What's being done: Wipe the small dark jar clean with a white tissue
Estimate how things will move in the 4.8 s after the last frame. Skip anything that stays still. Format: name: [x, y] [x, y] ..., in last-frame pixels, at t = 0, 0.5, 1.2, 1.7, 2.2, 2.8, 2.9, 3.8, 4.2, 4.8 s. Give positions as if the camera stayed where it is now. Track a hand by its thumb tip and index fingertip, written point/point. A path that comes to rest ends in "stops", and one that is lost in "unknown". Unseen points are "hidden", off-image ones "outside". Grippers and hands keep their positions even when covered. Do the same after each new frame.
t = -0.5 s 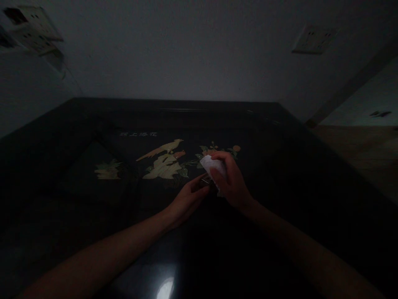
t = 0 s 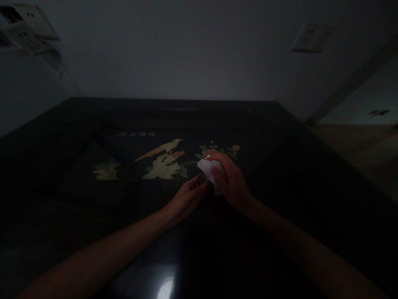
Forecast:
small dark glass jar: [205, 182] [200, 183] [204, 184] [201, 185] [203, 187] [201, 187] [205, 185] [198, 190] [207, 184] [201, 186]
white tissue: [211, 171] [205, 172] [206, 171] [208, 176] [210, 175] [208, 178] [214, 174] [203, 185] [216, 173] [210, 178]
left hand: [208, 184]/[213, 176] [212, 188]/[212, 177] [213, 193]/[210, 175] [213, 195]/[209, 177] [211, 200]/[209, 180] [212, 199]/[208, 179] [212, 200]/[208, 177] [215, 200]/[207, 181] [211, 197]/[210, 178] [211, 195]/[208, 179]
right hand: [212, 168]/[205, 161] [205, 175]/[200, 165] [214, 169]/[202, 167] [216, 169]/[200, 166] [217, 170]/[202, 169] [213, 171]/[201, 174] [218, 165]/[205, 171] [206, 180]/[198, 181] [219, 165]/[206, 170] [217, 170]/[203, 170]

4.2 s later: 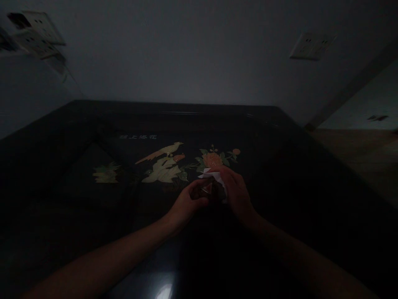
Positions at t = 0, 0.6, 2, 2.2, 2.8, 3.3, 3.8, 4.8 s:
small dark glass jar: [207, 189] [201, 192] [211, 189] [210, 189] [200, 192] [208, 189] [197, 196] [196, 197]
white tissue: [216, 179] [210, 184] [215, 171] [214, 175] [206, 182] [214, 177] [201, 189] [201, 189]
right hand: [219, 171]/[206, 175] [218, 176]/[203, 176] [218, 170]/[207, 172] [220, 170]/[205, 172] [213, 178]/[200, 176] [220, 171]/[205, 172] [208, 187]/[196, 181] [207, 189]/[196, 177]

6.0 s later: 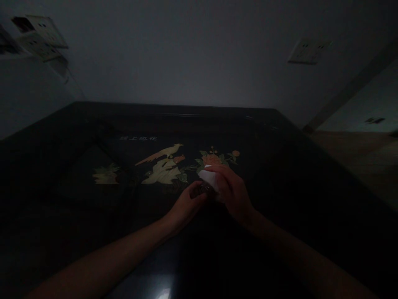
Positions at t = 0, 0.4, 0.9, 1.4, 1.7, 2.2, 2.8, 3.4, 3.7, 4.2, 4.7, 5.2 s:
small dark glass jar: [203, 190] [199, 191] [211, 188] [199, 195] [208, 189] [200, 194] [210, 188] [196, 192] [199, 191] [213, 185] [196, 192] [212, 185]
white tissue: [209, 178] [204, 181] [216, 174] [202, 187] [217, 178] [203, 186] [218, 174] [202, 189] [207, 185] [220, 174] [202, 189] [219, 173]
left hand: [211, 195]/[210, 186] [213, 197]/[208, 183] [213, 201]/[209, 185] [214, 202]/[206, 185] [213, 202]/[207, 184] [215, 205]/[207, 185] [210, 194]/[210, 182] [212, 199]/[207, 183] [211, 196]/[208, 183] [208, 194]/[210, 180] [212, 199]/[206, 184] [209, 197]/[210, 181]
right hand: [216, 176]/[204, 170] [212, 180]/[200, 172] [221, 168]/[209, 174] [207, 184]/[199, 181] [218, 168]/[205, 175] [208, 182]/[200, 181] [223, 168]/[210, 170] [207, 185]/[199, 180] [211, 177]/[200, 178] [227, 168]/[211, 170] [207, 187]/[198, 178] [230, 170]/[214, 169]

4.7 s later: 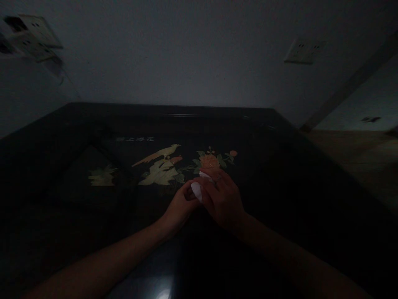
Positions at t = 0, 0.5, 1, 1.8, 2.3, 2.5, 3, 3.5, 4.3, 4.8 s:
small dark glass jar: [192, 193] [208, 186] [210, 183] [201, 187] [204, 190] [206, 186] [203, 189] [200, 192] [193, 195] [207, 186]
white tissue: [198, 189] [215, 173] [217, 174] [210, 182] [216, 177] [216, 177] [213, 178] [210, 179] [197, 188] [216, 172]
left hand: [209, 200]/[203, 184] [205, 198]/[207, 182] [203, 186]/[200, 175] [210, 192]/[209, 186] [203, 192]/[207, 182] [202, 189]/[209, 182] [205, 193]/[208, 186] [206, 199]/[207, 182] [209, 201]/[207, 190] [211, 202]/[209, 181]
right hand: [203, 187]/[194, 178] [225, 171]/[210, 170] [224, 172]/[213, 171] [216, 177]/[207, 168] [219, 170]/[207, 162] [219, 169]/[208, 161] [215, 174]/[203, 165] [216, 174]/[200, 169] [205, 191]/[192, 180] [220, 165]/[207, 167]

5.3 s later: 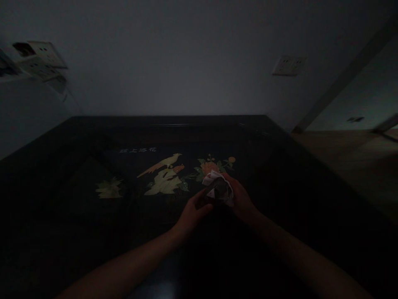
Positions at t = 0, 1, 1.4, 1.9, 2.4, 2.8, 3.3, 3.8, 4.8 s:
small dark glass jar: [214, 191] [214, 194] [202, 199] [215, 194] [210, 199] [200, 202] [212, 195] [202, 201] [207, 200]
white tissue: [219, 181] [220, 180] [209, 191] [222, 183] [217, 189] [206, 197] [219, 182] [207, 196] [212, 192]
right hand: [224, 173]/[212, 177] [222, 174]/[212, 180] [215, 192]/[203, 184] [222, 175]/[211, 180] [222, 183]/[209, 181] [213, 197]/[201, 190] [222, 176]/[210, 181] [213, 197]/[201, 188] [219, 188]/[206, 186]

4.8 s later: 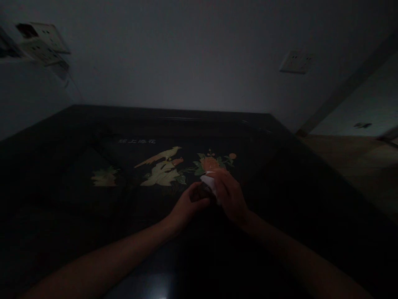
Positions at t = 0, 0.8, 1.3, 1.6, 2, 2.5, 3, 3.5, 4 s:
small dark glass jar: [203, 193] [212, 187] [197, 194] [201, 193] [213, 188] [197, 197] [211, 190] [213, 187] [210, 185]
white tissue: [210, 184] [217, 175] [204, 187] [211, 184] [217, 176] [202, 192] [218, 176] stops
left hand: [212, 200]/[209, 185] [211, 201]/[209, 184] [211, 201]/[206, 186] [212, 202]/[207, 186] [209, 201]/[210, 183] [212, 205]/[205, 188] [212, 202]/[209, 186] [207, 196]/[202, 181] [206, 190]/[209, 180]
right hand: [217, 180]/[204, 177] [220, 169]/[208, 174] [210, 187]/[198, 178] [217, 178]/[203, 179] [222, 169]/[207, 174] [210, 192]/[196, 183] [222, 170]/[210, 173] [229, 174]/[215, 174] [226, 173]/[218, 172]

